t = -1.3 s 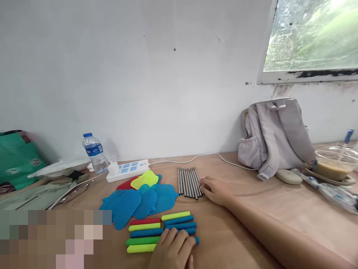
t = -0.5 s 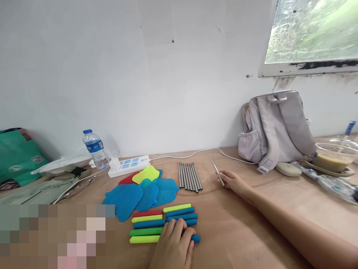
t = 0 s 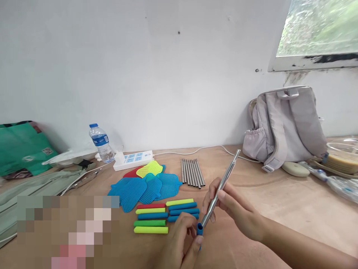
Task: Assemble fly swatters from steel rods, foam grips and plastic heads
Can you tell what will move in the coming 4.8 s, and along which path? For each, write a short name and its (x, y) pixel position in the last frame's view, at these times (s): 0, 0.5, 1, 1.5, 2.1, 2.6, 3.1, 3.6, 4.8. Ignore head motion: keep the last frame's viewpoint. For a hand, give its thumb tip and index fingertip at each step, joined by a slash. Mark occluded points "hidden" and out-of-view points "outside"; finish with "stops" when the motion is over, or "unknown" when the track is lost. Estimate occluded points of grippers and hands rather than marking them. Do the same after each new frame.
steel rod: (222, 187) (203, 203) (207, 212) (206, 217) (207, 204) (206, 211) (205, 208) (217, 193) (215, 204)
blue foam grip: (200, 233) (199, 233) (201, 235) (201, 245) (204, 238) (202, 241) (201, 240) hidden (289, 189)
blue plastic swatter head: (132, 192) (132, 192) (132, 192) (124, 192) (132, 187) (140, 173) (150, 180) (176, 226) (163, 196)
left hand: (198, 238)/(200, 235) (199, 237)/(199, 233) (202, 239)/(203, 233) (148, 173)/(146, 171) (150, 178)/(148, 179) (153, 164)/(154, 164) (155, 155)/(158, 167) (192, 200)/(190, 208) (198, 205)/(200, 206)
right hand: (218, 191)/(212, 202) (201, 225)/(198, 229) (204, 207)/(199, 226) (201, 216)/(201, 235) (202, 201)/(199, 218) (200, 210)/(196, 226) (199, 209)/(197, 226) (219, 198)/(212, 197) (227, 202)/(218, 208)

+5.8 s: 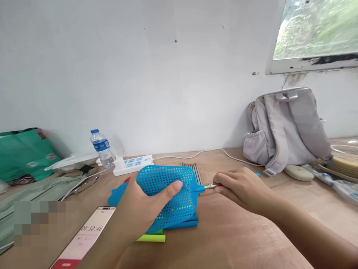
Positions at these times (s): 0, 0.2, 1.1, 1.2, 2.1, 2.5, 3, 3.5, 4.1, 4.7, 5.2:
steel rod: (214, 186) (212, 185) (258, 179) stops
blue foam grip: (257, 175) (257, 178) (288, 198) stops
blue plastic swatter head: (167, 197) (167, 193) (236, 165) stops
steel rod: (199, 173) (199, 173) (199, 173) (199, 173) (199, 173) (201, 176) (203, 173) (211, 158) (210, 184) (206, 195) (207, 195)
blue foam grip: (182, 225) (182, 225) (182, 225) (182, 225) (182, 225) (189, 224) (190, 226) (206, 225) (207, 225) (206, 223) (204, 221)
left hand: (182, 181)/(171, 179) (178, 176)/(167, 174) (144, 163)/(136, 172) (144, 166)/(138, 174) (182, 220)/(184, 221) (187, 229)/(191, 227) (188, 231)/(193, 231) (207, 224)/(205, 221) (209, 232)/(213, 225) (209, 230)/(208, 222) unknown
right hand: (217, 187)/(221, 189) (211, 188)/(215, 190) (264, 166)/(265, 168) (258, 168)/(258, 170) (207, 192)/(202, 188) (205, 184)/(202, 185) (203, 179)/(205, 182) (211, 169)/(210, 176) (215, 216)/(206, 218) (201, 206)/(200, 196) (201, 195)/(221, 211)

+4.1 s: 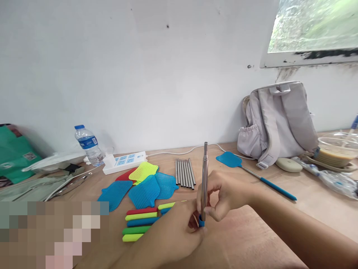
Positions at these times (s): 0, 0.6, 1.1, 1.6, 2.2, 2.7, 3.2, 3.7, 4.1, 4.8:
steel rod: (205, 180) (201, 194) (203, 193) (205, 192) (185, 179) (187, 173) (195, 166) (208, 164) (205, 169) (206, 169)
blue foam grip: (201, 223) (201, 223) (199, 225) (200, 232) (206, 220) hidden hidden hidden hidden hidden
blue plastic swatter head: (144, 192) (144, 192) (144, 192) (144, 192) (147, 190) (127, 167) (140, 174) (145, 177) (146, 179) (151, 182)
right hand: (209, 212)/(200, 215) (195, 205)/(194, 193) (195, 192)/(216, 208) (195, 194)/(213, 209) (186, 180)/(188, 195) (197, 177)/(196, 180) (206, 171)/(203, 170) (216, 168)/(211, 166) (217, 171)/(211, 168) (215, 171)/(206, 165)

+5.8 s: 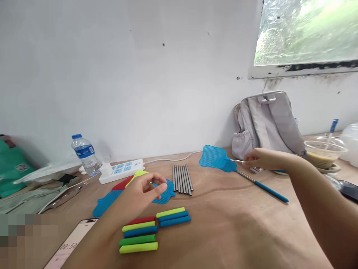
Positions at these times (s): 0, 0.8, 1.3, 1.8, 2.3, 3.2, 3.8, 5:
steel rod: (241, 161) (246, 174) stops
blue foam grip: (257, 174) (272, 188) stops
blue plastic swatter head: (214, 157) (224, 162) stops
steel rod: (190, 178) (190, 178) (190, 178) (192, 175) (203, 172) (212, 179) hidden (193, 179)
blue foam grip: (175, 221) (175, 221) (175, 221) (180, 220) (182, 225) (199, 215) (203, 215) (246, 187)
blue plastic swatter head: (164, 191) (164, 191) (164, 191) (164, 191) (164, 191) (164, 191) (164, 191) (147, 176)
left hand: (167, 183)/(165, 185) (160, 185)/(156, 191) (159, 188)/(157, 194) (177, 217)/(178, 218) (184, 230)/(186, 227) (199, 216)/(203, 217) (203, 218)/(205, 213) (154, 178)/(150, 177)
right hand: (244, 164)/(251, 171) (251, 157)/(254, 161) (205, 181)/(198, 178) (200, 187)/(200, 188) (209, 176)/(213, 182) (196, 193)/(203, 203) (206, 184)/(204, 199) (200, 183)/(190, 179)

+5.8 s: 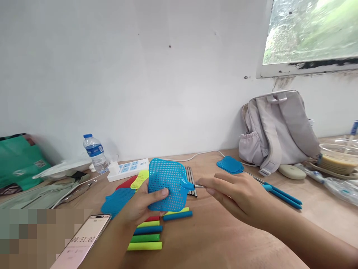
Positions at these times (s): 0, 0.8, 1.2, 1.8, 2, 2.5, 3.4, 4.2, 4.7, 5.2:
steel rod: (204, 187) (218, 184) (220, 187) (225, 191) (218, 193) (246, 165) (254, 178) stops
blue foam grip: (266, 188) (280, 184) (290, 189) (287, 190) hidden hidden (286, 196) stops
blue plastic swatter head: (168, 185) (167, 186) (168, 186) (172, 190) (173, 185) (225, 159) (230, 165) stops
steel rod: (194, 181) (194, 181) (194, 181) (194, 181) (194, 181) (194, 181) (194, 181) (197, 178) (212, 170) (213, 174)
blue foam grip: (178, 215) (178, 215) (178, 215) (178, 215) (178, 215) (178, 215) (178, 215) (182, 216) (188, 223) (203, 223)
blue plastic swatter head: (116, 202) (116, 202) (116, 202) (116, 202) (116, 202) (116, 202) (123, 204) (147, 200) stops
left hand: (172, 190)/(169, 184) (175, 196)/(170, 183) (177, 197)/(168, 187) (178, 201)/(170, 196) (180, 193)/(170, 186) (122, 176)/(120, 177) (136, 198)/(132, 192) (185, 218)/(189, 216) (191, 228)/(194, 225) (203, 221)/(207, 218)
right hand: (212, 190)/(198, 185) (219, 189)/(223, 187) (224, 192)/(234, 196) (222, 198)/(229, 198) (213, 201)/(212, 196) (242, 157)/(242, 158) (198, 192)/(194, 193) (205, 188)/(206, 188) (210, 172)/(211, 172) (206, 187)/(208, 195)

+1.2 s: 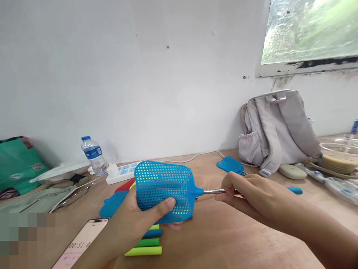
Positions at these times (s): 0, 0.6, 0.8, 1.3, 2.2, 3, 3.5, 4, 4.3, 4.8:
steel rod: (219, 192) (225, 196) (217, 198) (246, 166) (255, 179) stops
blue foam grip: (291, 191) (289, 191) hidden hidden (288, 198) stops
blue plastic swatter head: (165, 192) (170, 196) (170, 192) (225, 160) (230, 167) stops
steel rod: (193, 184) (193, 184) (193, 184) (193, 184) (193, 184) (196, 180) (211, 172) (212, 179) (210, 184) (205, 195)
blue foam grip: (179, 220) (179, 220) (179, 220) (179, 220) (179, 220) (181, 220) (187, 227) (203, 230) (202, 229) (199, 226)
blue plastic swatter head: (113, 205) (113, 205) (113, 205) (113, 205) (121, 208) (146, 204) stops
left hand: (176, 201)/(166, 190) (177, 205)/(169, 200) (179, 197)/(169, 189) (121, 179)/(118, 180) (135, 201)/(132, 195) (186, 221)/(189, 218) (191, 231)/(194, 228) (204, 225)/(208, 221) (202, 227)/(206, 222) (160, 189)/(153, 188)
right hand: (224, 195)/(234, 199) (222, 201)/(230, 201) (213, 204)/(212, 199) (242, 158)/(242, 158) (198, 194)/(194, 195) (205, 190)/(206, 189) (210, 174)/(211, 173) (206, 190)/(208, 199) (203, 204)/(205, 212) (204, 195)/(203, 207)

